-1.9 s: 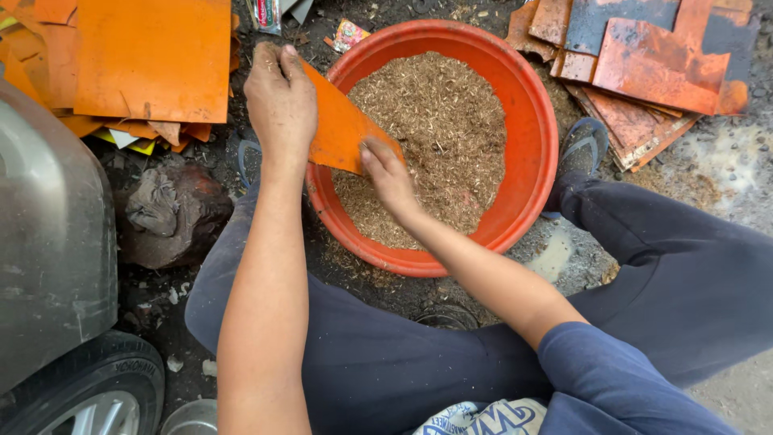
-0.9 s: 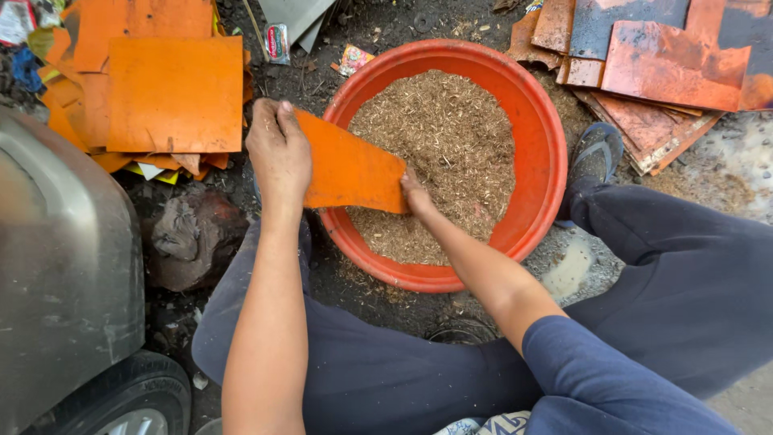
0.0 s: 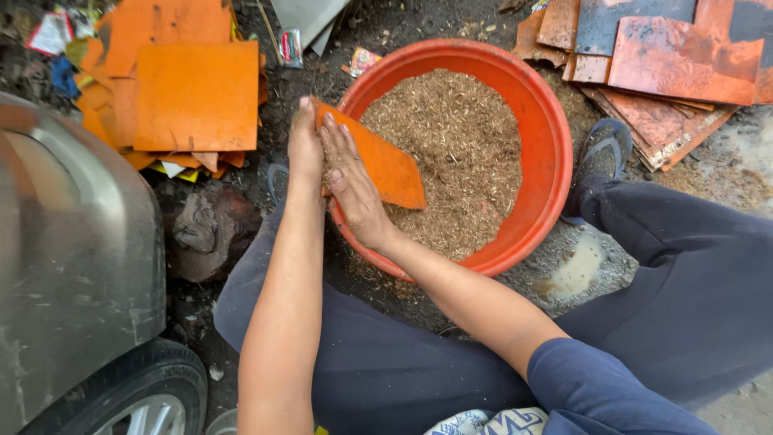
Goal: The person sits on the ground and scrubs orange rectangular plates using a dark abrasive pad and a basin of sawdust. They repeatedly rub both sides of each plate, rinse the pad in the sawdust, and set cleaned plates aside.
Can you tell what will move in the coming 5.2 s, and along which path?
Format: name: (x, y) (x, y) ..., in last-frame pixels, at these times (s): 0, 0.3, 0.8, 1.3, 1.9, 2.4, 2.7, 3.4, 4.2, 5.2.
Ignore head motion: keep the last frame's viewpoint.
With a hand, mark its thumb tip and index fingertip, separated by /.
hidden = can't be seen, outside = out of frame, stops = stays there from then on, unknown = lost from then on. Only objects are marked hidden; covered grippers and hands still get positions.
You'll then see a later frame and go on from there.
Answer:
long orange plate: (374, 161) (377, 166) (361, 169) (372, 168) (395, 154) (419, 143) (413, 148) (396, 146) (362, 154) (397, 195)
left hand: (302, 100)/(312, 99) (317, 109)/(338, 103) (325, 104)/(344, 92) (324, 99)/(335, 99) (355, 74)/(375, 96) (334, 86)/(361, 86) (317, 85)/(345, 88) (289, 97)/(320, 109) (246, 126)/(267, 133) (380, 174)/(369, 128)
right hand: (341, 175)/(330, 134) (340, 170)/(331, 116) (335, 105)/(330, 60) (424, 206)/(429, 184) (445, 161)/(436, 165) (475, 121)/(480, 113) (458, 133)/(444, 122) (457, 204)/(474, 190) (445, 154)/(453, 147) (425, 247)/(443, 219)

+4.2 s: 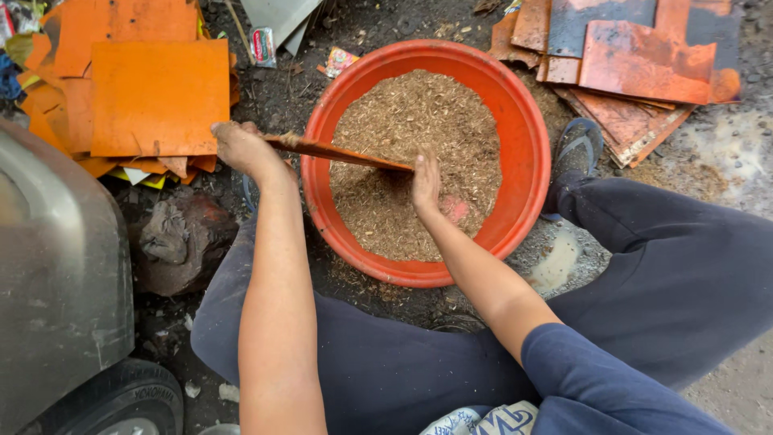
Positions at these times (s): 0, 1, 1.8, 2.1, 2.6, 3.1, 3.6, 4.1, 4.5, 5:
long orange plate: (338, 153) (378, 193) (399, 164) (394, 177) (376, 173) (378, 166) (377, 159) (318, 137) (319, 143) (348, 146)
left hand: (214, 126)/(238, 133) (360, 172)/(348, 124) (379, 150)/(370, 124) (371, 160)/(373, 129) (355, 169)/(354, 139) (344, 165)/(331, 143) (330, 154)/(314, 154) (212, 135)/(201, 136) (201, 130)/(185, 129) (274, 129)/(266, 128)
right hand: (422, 152)/(429, 145) (405, 246)/(421, 217) (445, 111)/(443, 101) (386, 89)/(386, 100) (396, 123)/(392, 141) (437, 148)/(437, 147) (408, 139)/(399, 142) (439, 225)/(443, 204) (479, 117)/(477, 114) (438, 171)/(433, 182)

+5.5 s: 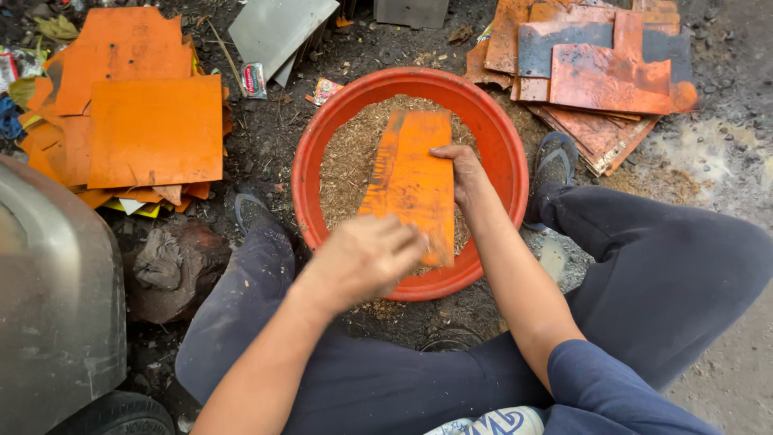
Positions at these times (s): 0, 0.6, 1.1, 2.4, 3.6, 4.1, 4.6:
long orange plate: (413, 187) (414, 176) (404, 142) (363, 141) (383, 143) (382, 138) (384, 134)
dark gray scrubbing pad: (159, 259) (159, 259) (159, 259) (159, 259) (136, 240) (139, 218) (399, 181)
left hand: (405, 255)/(420, 239) (387, 295)/(400, 260) (370, 248)/(370, 216) (378, 225)/(379, 218) (158, 238)/(107, 233) (146, 224)/(114, 218) (389, 194)/(396, 170)
right hand: (431, 142)/(419, 140) (426, 191)/(426, 191) (418, 168)/(416, 154) (402, 178)/(405, 175) (418, 187)/(403, 189) (433, 180)/(400, 185) (420, 185)/(389, 181)

